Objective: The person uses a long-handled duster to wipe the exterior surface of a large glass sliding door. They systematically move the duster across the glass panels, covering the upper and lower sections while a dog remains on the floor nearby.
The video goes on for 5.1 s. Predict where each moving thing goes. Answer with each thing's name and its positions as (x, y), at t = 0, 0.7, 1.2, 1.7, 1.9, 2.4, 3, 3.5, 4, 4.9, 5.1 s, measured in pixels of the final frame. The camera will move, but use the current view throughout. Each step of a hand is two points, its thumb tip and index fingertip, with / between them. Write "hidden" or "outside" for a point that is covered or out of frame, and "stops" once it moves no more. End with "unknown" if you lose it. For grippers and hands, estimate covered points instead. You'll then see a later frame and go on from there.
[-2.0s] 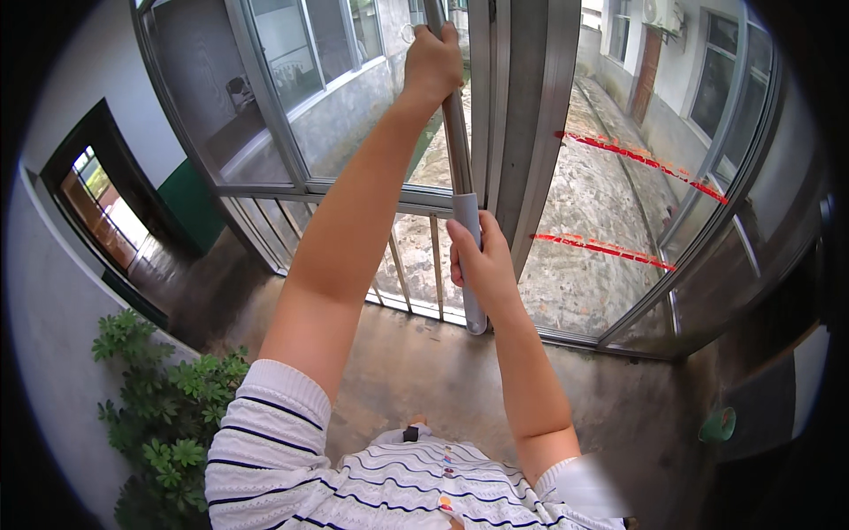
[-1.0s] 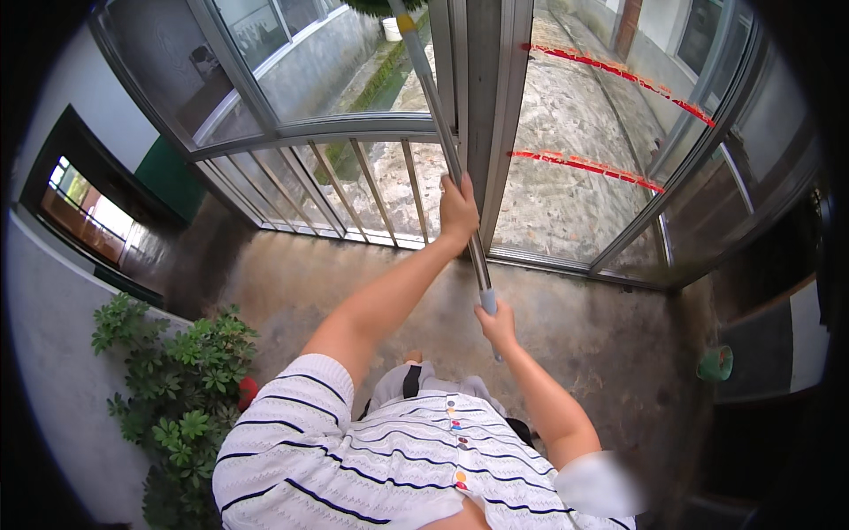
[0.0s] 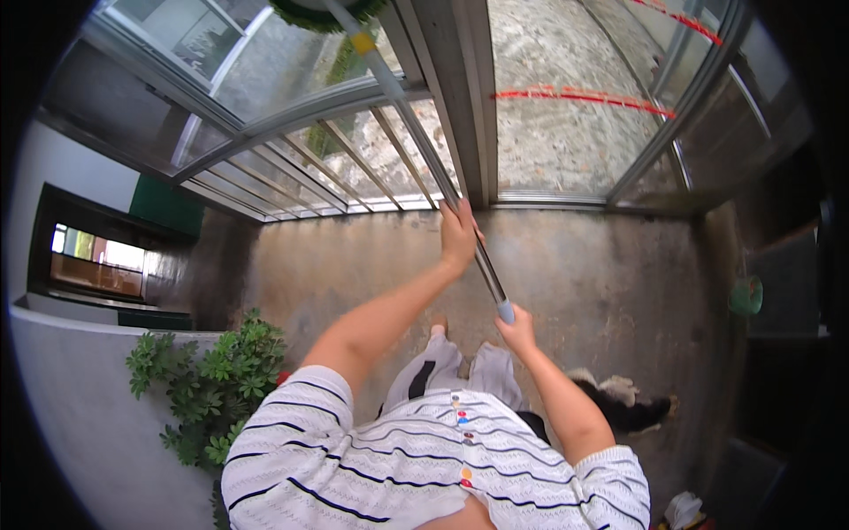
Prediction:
long-handled duster with green round head: (423, 143) (469, 184) (382, 144) (337, 142) (336, 150) (348, 163) (355, 174) (472, 169) (440, 160) (366, 134) (424, 98)
left hand: (465, 200)/(462, 206) (509, 225)/(507, 233) (425, 183)/(427, 192) (377, 171)/(383, 178) (379, 178)/(387, 186) (391, 188)/(399, 196) (389, 195)/(401, 207) (517, 195)/(517, 205) (509, 206)/(490, 200) (425, 161)/(406, 157) (500, 157)/(473, 149)
right hand: (497, 315)/(502, 313) (548, 346)/(555, 343) (492, 304)/(498, 298) (464, 280)/(473, 276) (467, 281)/(478, 277) (480, 288)/(491, 285) (477, 300)/(488, 294) (595, 316)/(603, 311) (573, 310)/(583, 308) (499, 263)/(512, 262) (558, 278)/(568, 281)

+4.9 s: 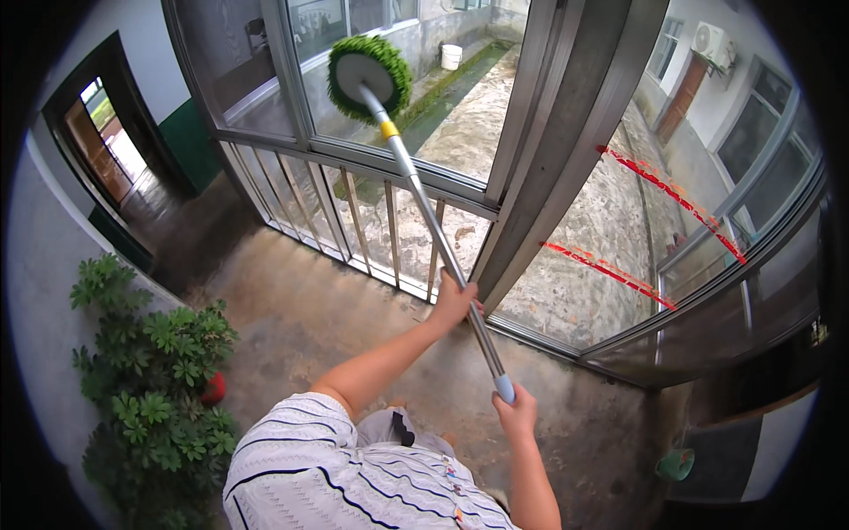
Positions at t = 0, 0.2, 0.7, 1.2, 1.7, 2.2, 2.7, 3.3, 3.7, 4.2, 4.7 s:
long-handled duster with green round head: (436, 233) (503, 232) (499, 264) (390, 173) (351, 95) outside (445, 92) (490, 122) (502, 135) (497, 257) (492, 312)
left hand: (474, 285)/(459, 272) (541, 315)/(520, 296) (527, 342)/(512, 320) (429, 234)/(415, 224) (382, 141)/(370, 130) outside (449, 156)/(433, 136) (498, 183)/(477, 151) (522, 184)/(502, 162) (519, 326)/(507, 311) (512, 378)/(500, 368)
right hand: (495, 394)/(505, 396) (535, 421)/(542, 425) (520, 439)/(526, 440) (455, 355)/(466, 358) (404, 283)/(415, 290) (355, 120)/(365, 136) (416, 268)/(420, 276) (462, 306)/(465, 313) (477, 313)/(483, 320) (491, 410)/(495, 414) (494, 461)/(498, 463)

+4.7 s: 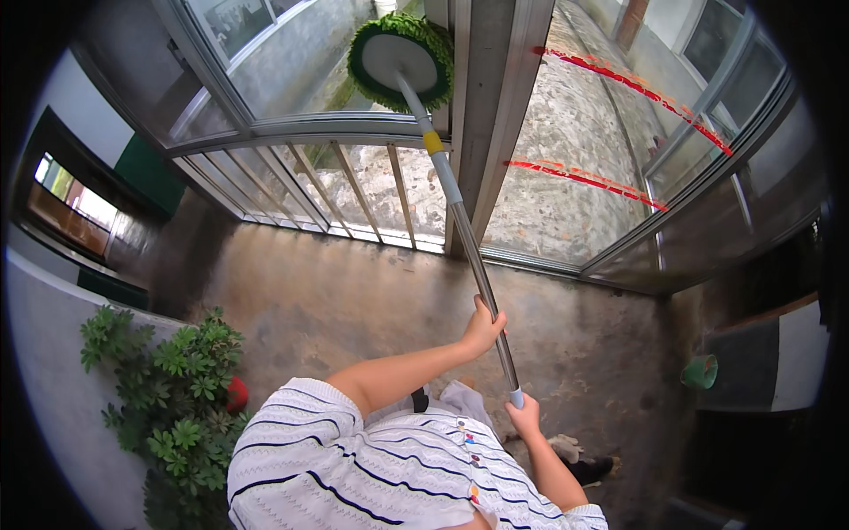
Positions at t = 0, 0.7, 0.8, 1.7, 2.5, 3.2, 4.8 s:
long-handled duster with green round head: (470, 245) (373, 211) (357, 205) (262, 100) (206, 59) outside outside
left hand: (503, 311)/(490, 302) (415, 252)/(403, 244) (398, 242)/(385, 236) (299, 119)/(286, 117) (222, 38)/(217, 41) outside outside
right hand: (507, 401)/(513, 402) (460, 350)/(470, 347) (445, 340)/(457, 338) (353, 256)/(365, 259) (262, 208)/(269, 200) (224, 130)/(230, 124) (384, 196)/(396, 203)

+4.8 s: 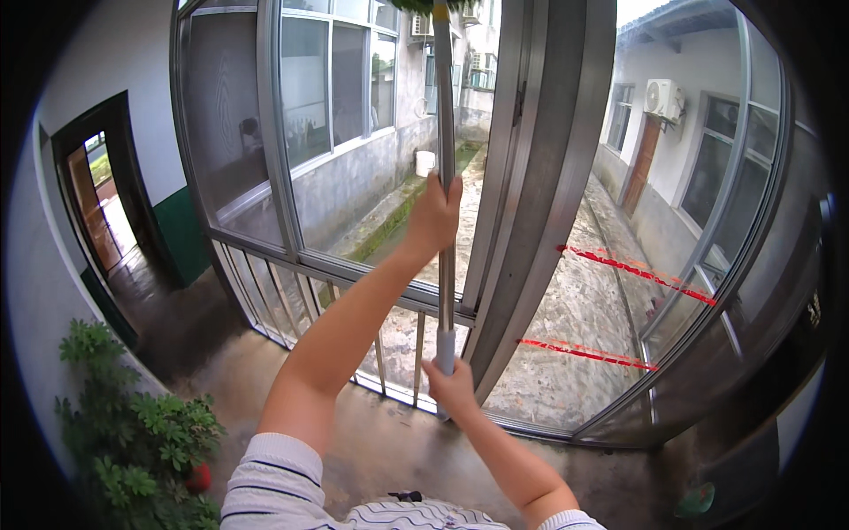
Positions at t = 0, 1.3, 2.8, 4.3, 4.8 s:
long-handled duster with green round head: (447, 166) (468, 242) (450, 349) (470, 391) (486, 390)
left hand: (454, 175)/(438, 180) (481, 290)/(465, 284) (472, 394)/(465, 397) (489, 426)/(479, 425) (508, 412)/(499, 416)
right hand: (422, 360)/(430, 368) (452, 425)/(457, 429) (464, 501)/(467, 501) (492, 522)/(496, 523) (521, 514)/(525, 512)

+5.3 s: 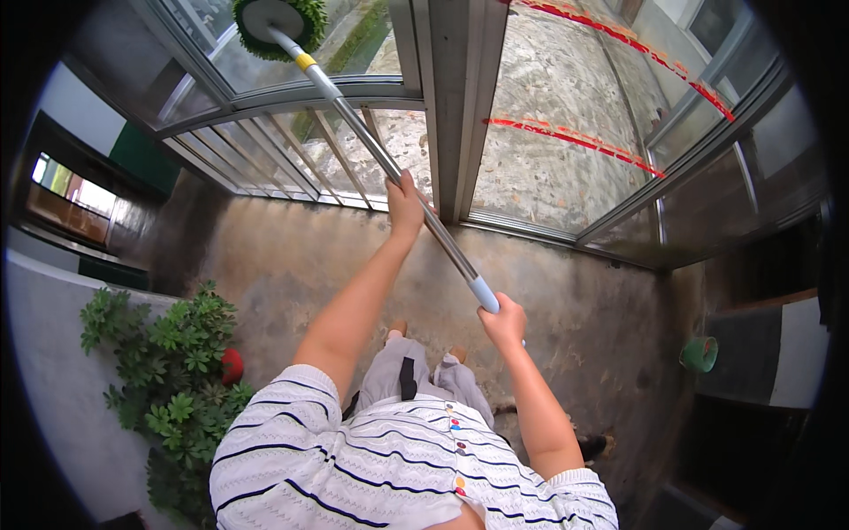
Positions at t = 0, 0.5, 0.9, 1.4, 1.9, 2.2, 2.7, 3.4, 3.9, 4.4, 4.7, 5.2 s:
long-handled duster with green round head: (381, 156) (399, 172) (329, 169) (425, 186) (420, 183) (353, 165) (298, 117) outside outside outside outside outside
left hand: (410, 171)/(410, 180) (428, 200)/(426, 205) (347, 172)/(352, 180) (468, 225)/(459, 223) (468, 225)/(455, 221) (388, 182)/(383, 187) (326, 143)/(324, 143) outside outside outside outside outside
right hand: (487, 310)/(496, 309) (495, 326)/(503, 327) (431, 282)/(441, 280) (525, 349)/(532, 349) (521, 347)/(530, 347) (460, 298)/(471, 296) (407, 265)/(421, 266) (210, 83)/(220, 87) (227, 66)/(234, 75) (260, 97)/(270, 108) (348, 90)/(358, 103) (359, 147)/(367, 159)

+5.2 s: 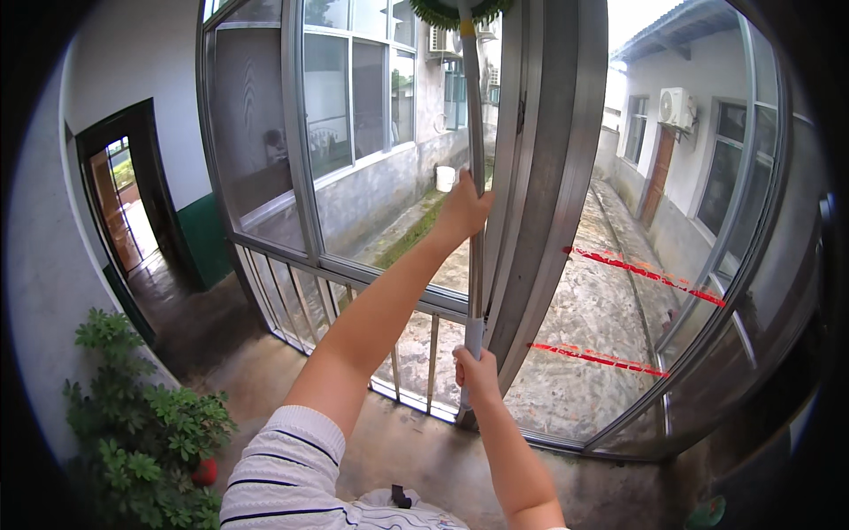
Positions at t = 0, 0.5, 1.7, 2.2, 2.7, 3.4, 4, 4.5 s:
long-handled duster with green round head: (478, 179) (444, 174) (349, 240) (290, 218) (318, 270) (320, 269) (298, 149) (336, 193)
left hand: (490, 193)/(460, 171) (466, 168)/(444, 155) (379, 221)/(389, 229) (333, 198)/(339, 210) (339, 269)/(339, 287) (338, 273)/(348, 275) (297, 142)/(307, 152) (332, 205)/(343, 206)
right hand: (455, 352)/(459, 362) (405, 357)/(411, 367) (269, 352)/(276, 364) (234, 294)/(234, 300) (247, 331)/(246, 337) (256, 341)/(250, 349) (273, 263)/(267, 269) (281, 286)/(277, 293)

